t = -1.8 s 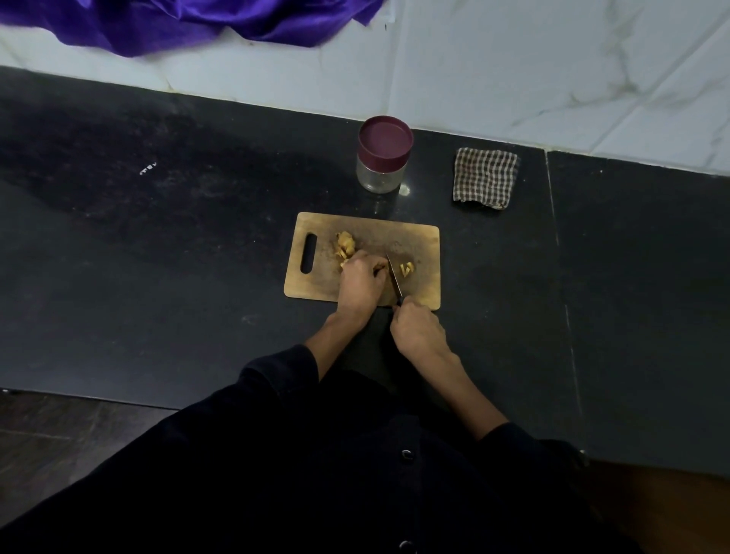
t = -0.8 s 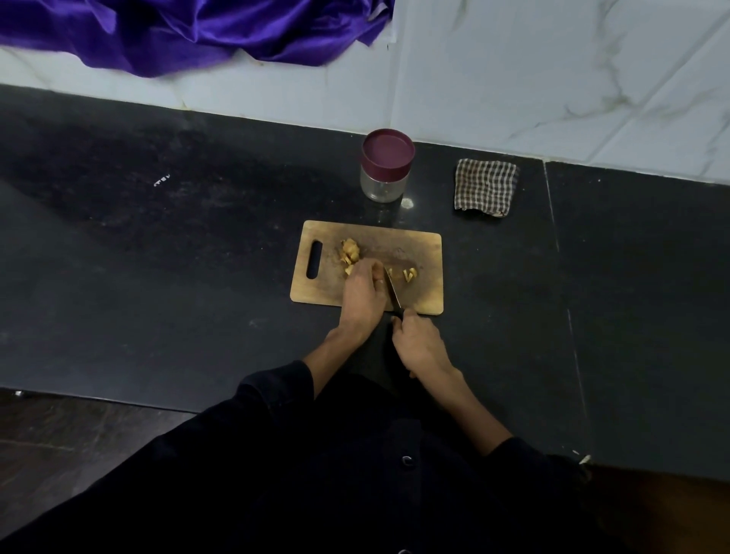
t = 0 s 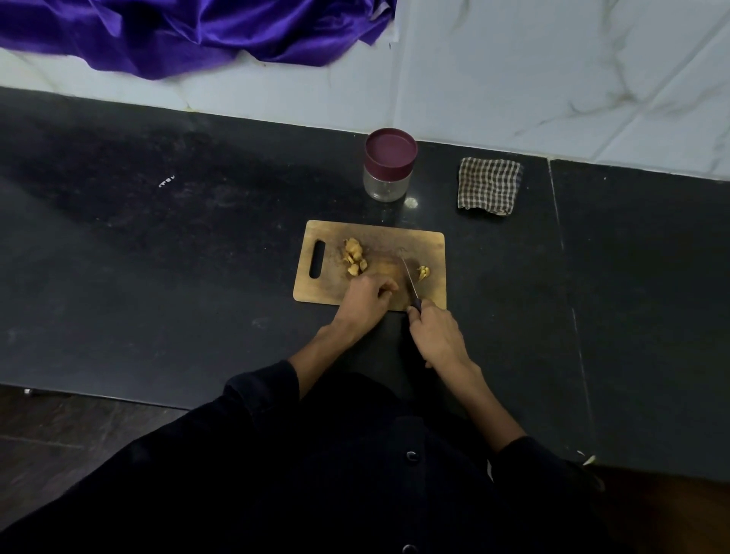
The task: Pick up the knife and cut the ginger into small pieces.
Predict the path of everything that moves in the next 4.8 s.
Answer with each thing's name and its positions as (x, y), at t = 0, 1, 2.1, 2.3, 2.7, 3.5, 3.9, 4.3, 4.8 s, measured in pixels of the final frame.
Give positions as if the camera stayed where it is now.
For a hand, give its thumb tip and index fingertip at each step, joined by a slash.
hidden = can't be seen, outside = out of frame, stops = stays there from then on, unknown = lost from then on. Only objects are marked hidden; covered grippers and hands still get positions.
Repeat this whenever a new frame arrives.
thick ginger piece: (354, 270) (355, 270) (394, 270) stops
left hand: (381, 289)/(389, 284) (358, 272)/(356, 269) (385, 272)/(391, 262) (389, 276)/(394, 264) (388, 271)/(393, 266) (391, 272)/(392, 266) (390, 272)/(392, 266) (391, 272)/(393, 269) (389, 271)/(392, 272)

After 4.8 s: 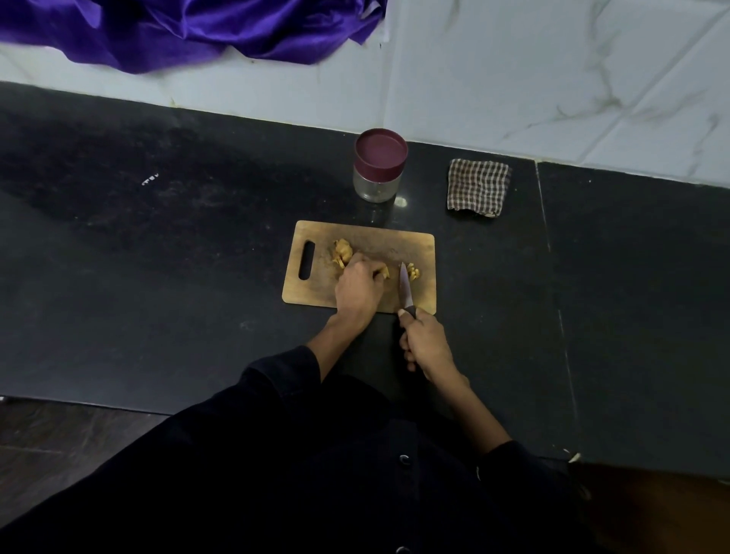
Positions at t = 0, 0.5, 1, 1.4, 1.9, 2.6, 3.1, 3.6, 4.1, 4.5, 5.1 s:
small knife with black handle: (408, 302) (401, 296) (399, 301) (410, 299) (399, 291) (409, 294) (398, 292) (399, 302) (398, 294) (395, 290) (409, 302)

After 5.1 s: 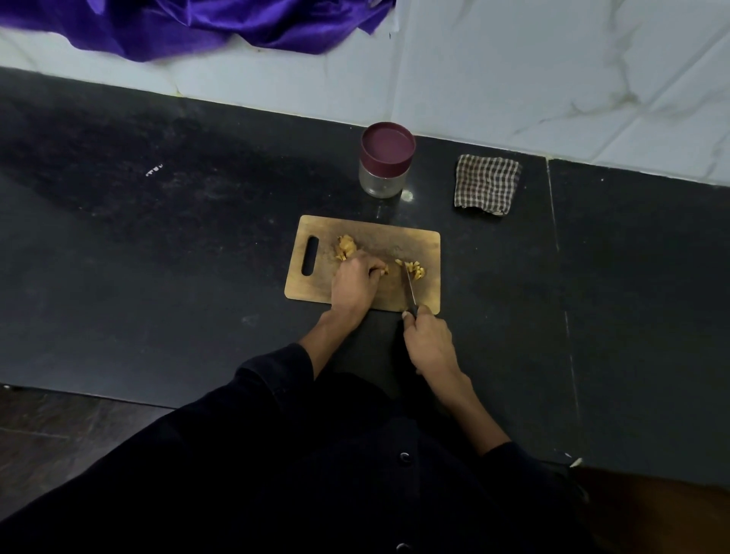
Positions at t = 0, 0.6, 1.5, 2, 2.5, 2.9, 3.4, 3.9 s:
small knife with black handle: (413, 300) (399, 293) (408, 292) (407, 294) (402, 291) (401, 292) (398, 292) (412, 302)
left hand: (378, 270)/(383, 267) (379, 271)/(384, 267) (380, 272)/(383, 266) (373, 271)/(384, 253) (383, 275)/(386, 267) stops

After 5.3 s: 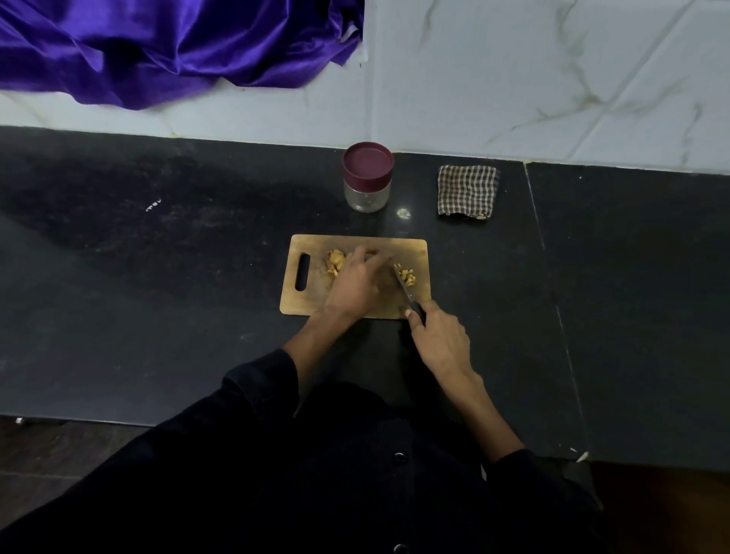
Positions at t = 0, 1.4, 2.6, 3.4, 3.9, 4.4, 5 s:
small knife with black handle: (411, 299) (395, 281) (395, 282) (396, 282) (384, 295) (383, 294) (388, 306)
small ginger piece: hidden hidden (345, 278) (370, 281) stops
left hand: (369, 279)/(386, 255) (363, 279)/(366, 272) (343, 283)/(344, 280) (368, 278)/(370, 271) (367, 282)/(373, 282) stops
right hand: (409, 307)/(416, 306) (396, 292)/(399, 302) (395, 292)/(396, 302) (394, 293)/(396, 302) (380, 305)/(385, 316) (382, 306)/(388, 314) (390, 313)/(394, 322)

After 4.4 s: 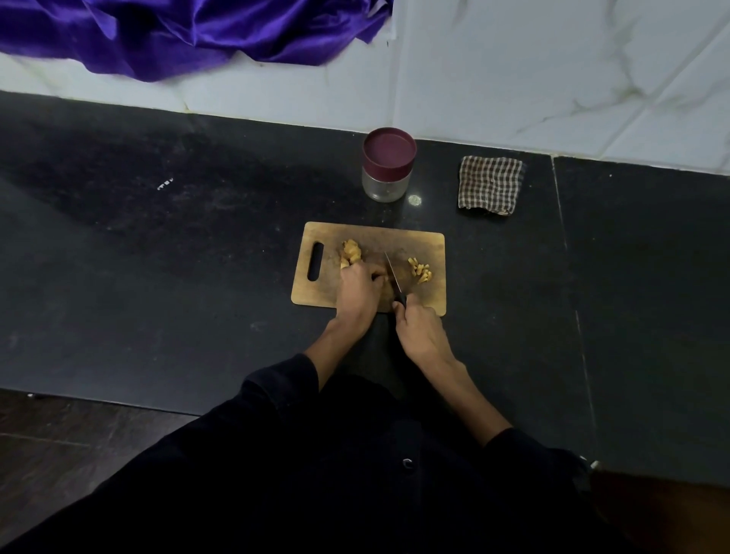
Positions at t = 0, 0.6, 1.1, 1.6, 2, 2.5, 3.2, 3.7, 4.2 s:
small knife with black handle: (398, 289) (403, 302) (397, 291) (395, 287) (396, 288) (399, 305) (384, 299) (396, 296) (417, 292)
small ginger piece: (384, 278) (385, 277) (385, 277) (383, 276) (383, 275) (382, 272) (369, 279) hidden hidden
left hand: (380, 277)/(385, 271) (382, 278)/(386, 275) (379, 277)/(376, 261) (378, 278)/(382, 275) (378, 276)/(383, 285) (378, 275)/(384, 283) (362, 278)/(366, 268) (358, 287)/(367, 266) (356, 289)/(372, 276)
right hand: (397, 301)/(402, 310) (404, 309)/(408, 318) (395, 303)/(400, 311) (394, 300)/(400, 309) (393, 298)/(398, 307) (396, 317)/(402, 322) (383, 310)/(391, 314) (392, 306)/(398, 313) (413, 300)/(418, 308)

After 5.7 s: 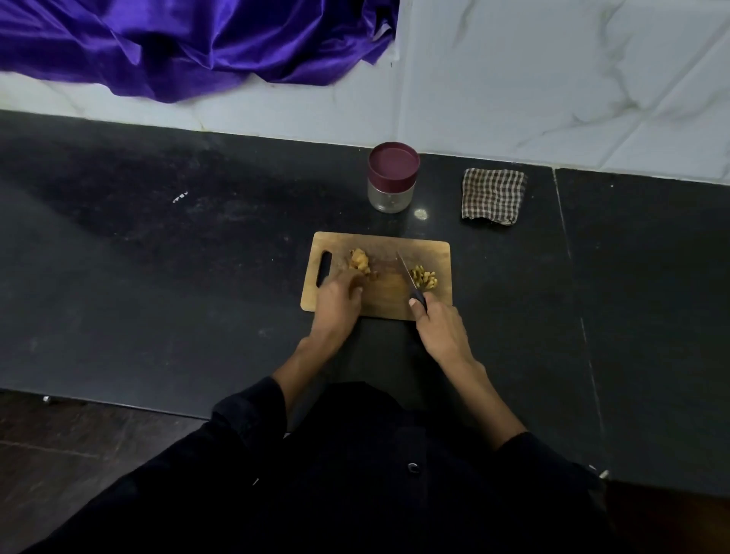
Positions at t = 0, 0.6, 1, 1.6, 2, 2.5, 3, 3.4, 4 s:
small knife with black handle: (415, 288) (415, 286) (415, 286) (416, 288) (415, 287) (416, 287) (415, 287) (415, 288) (401, 294)
small ginger piece: hidden (352, 275) (386, 282) stops
left hand: (356, 288)/(361, 275) (356, 278)/(349, 268) (384, 280)/(390, 273) (362, 280)/(362, 269) (371, 278)/(368, 274) (376, 279)/(373, 270) (371, 277)/(371, 276) (379, 278)/(382, 279) (379, 278)/(381, 278)
right hand: (413, 298)/(416, 301) (414, 298)/(417, 301) (413, 298)/(418, 301) (414, 299)/(417, 305) (413, 299)/(415, 305) (414, 299)/(416, 306) (413, 299)/(416, 304) (413, 299)/(417, 305) (402, 306)/(406, 311)

